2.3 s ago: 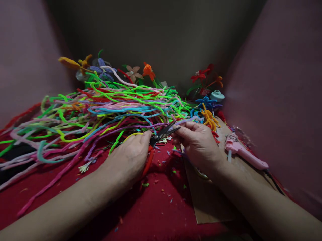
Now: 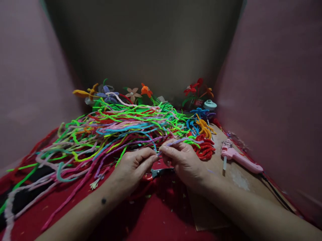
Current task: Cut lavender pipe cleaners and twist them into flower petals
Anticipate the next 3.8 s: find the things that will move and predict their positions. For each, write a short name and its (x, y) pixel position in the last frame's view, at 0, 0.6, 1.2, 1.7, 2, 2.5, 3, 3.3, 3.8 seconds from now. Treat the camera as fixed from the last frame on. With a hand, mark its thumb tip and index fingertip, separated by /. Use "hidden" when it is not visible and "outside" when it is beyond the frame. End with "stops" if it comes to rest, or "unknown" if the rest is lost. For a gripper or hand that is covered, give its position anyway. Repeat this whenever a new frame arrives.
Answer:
lavender pipe cleaner: (172, 143) (176, 139) (172, 144) (167, 138) (166, 136) (157, 139) (153, 143) (154, 156) (153, 147)
left hand: (160, 158)/(158, 168) (157, 161)/(155, 169) (152, 157)/(148, 164) (152, 153)/(150, 160) (150, 155)/(150, 161) (146, 142)/(142, 146) (144, 140)/(144, 147) (156, 160)/(157, 148) (158, 152)/(159, 152)
right hand: (162, 148)/(164, 153) (186, 122)/(187, 123) (188, 118)/(188, 121) (177, 128)/(173, 126) (172, 134)/(167, 134) (167, 140)/(162, 142) (165, 142)/(161, 145) (165, 143)/(161, 145) (158, 152)/(158, 158)

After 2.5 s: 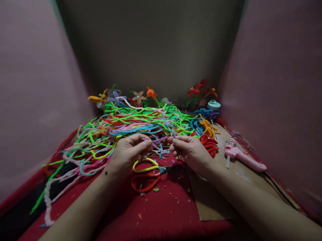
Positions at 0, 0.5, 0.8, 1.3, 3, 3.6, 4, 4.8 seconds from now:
lavender pipe cleaner: (163, 139) (159, 143) (161, 154) (160, 146) (44, 146) (60, 146) stops
left hand: (154, 142)/(150, 145) (152, 140)/(152, 146) (163, 157)/(163, 147) (165, 151)/(165, 151) (71, 140)/(65, 136) (142, 123)/(141, 113) (140, 128)/(140, 118) (140, 140)/(145, 138)
right hand: (172, 140)/(168, 142) (171, 142)/(167, 144) (170, 142)/(167, 145) (165, 151)/(164, 156) (171, 146)/(168, 148) (161, 188)/(157, 194) (161, 186)/(158, 193) (155, 126)/(155, 128)

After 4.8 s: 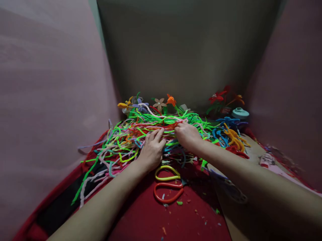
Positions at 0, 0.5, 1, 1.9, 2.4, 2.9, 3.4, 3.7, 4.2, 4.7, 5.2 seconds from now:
lavender pipe cleaner: hidden (189, 123) (155, 125) (152, 148) (155, 147) (157, 138) (159, 130) (165, 137) (160, 134) (181, 144) (187, 143)
left hand: (162, 145)/(166, 143) (161, 142)/(164, 139) (171, 134)/(175, 134) (140, 121)/(145, 120) (138, 118)/(141, 119) (182, 154)/(185, 155) (183, 153)/(182, 155) (186, 155)/(184, 157) (184, 156)/(184, 156) (189, 161)/(187, 155) (191, 167)/(189, 159)
right hand: (178, 132)/(176, 134) (210, 124)/(211, 126) (181, 153)/(187, 156) (181, 172)/(185, 183) (185, 175)/(187, 185) (190, 169)/(193, 173) (188, 169)/(190, 173) (193, 172)/(186, 172) (190, 172)/(183, 179) (185, 180)/(186, 182) (186, 178)/(187, 178)

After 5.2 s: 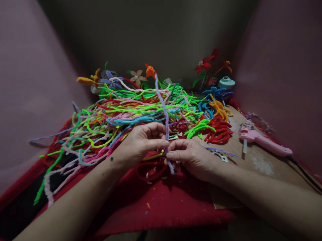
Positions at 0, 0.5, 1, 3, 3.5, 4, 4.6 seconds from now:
scissors with red and yellow handles: (159, 161) (159, 161) (159, 161) (162, 140) (165, 141) (165, 142) (167, 144)
lavender pipe cleaner: (167, 118) (189, 120) (197, 123) (223, 109) (215, 115) (214, 118) (221, 117)
left hand: (171, 144)/(170, 135) (175, 149)/(173, 135) (174, 146)/(170, 136) (152, 154)/(161, 140) (157, 160)/(167, 145) (155, 161)/(164, 148) (156, 163)/(164, 146)
right hand: (166, 156)/(168, 155) (172, 142)/(170, 143) (171, 143)/(173, 140) (185, 123)/(187, 123) (185, 124)/(188, 125) (187, 125)/(189, 125) (185, 126)/(191, 128)

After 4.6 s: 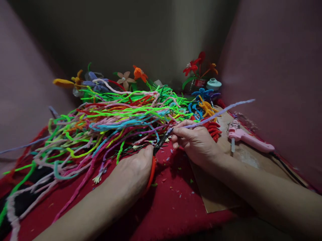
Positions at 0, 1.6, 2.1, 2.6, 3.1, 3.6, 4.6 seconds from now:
scissors with red and yellow handles: (156, 149) hidden (154, 150) (140, 135) (144, 138) (139, 136) (142, 137)
lavender pipe cleaner: (207, 119) (207, 119) (197, 120) (192, 127) (188, 131) (173, 134) (177, 133)
right hand: (173, 130)/(180, 131) (171, 135)/(176, 134) (169, 137)/(176, 133) (169, 139)/(175, 136) (160, 148)/(162, 149) (161, 150)/(161, 151) (160, 152)/(162, 151)

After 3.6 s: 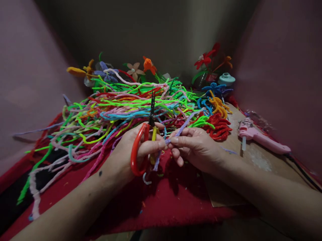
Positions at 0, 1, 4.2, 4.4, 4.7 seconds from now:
scissors with red and yellow handles: (151, 124) (154, 125) (156, 130) (150, 122) (150, 125)
lavender pipe cleaner: (183, 126) (187, 124) (185, 119) (182, 120) (186, 123)
left hand: (168, 140)/(165, 129) (171, 144)/(166, 130) (155, 146)/(159, 135) (167, 139)/(164, 129) (168, 142)/(162, 128)
right hand: (171, 141)/(170, 141) (169, 142)/(171, 143) (178, 125)/(179, 128) (175, 129)/(175, 131) (172, 135)/(172, 135)

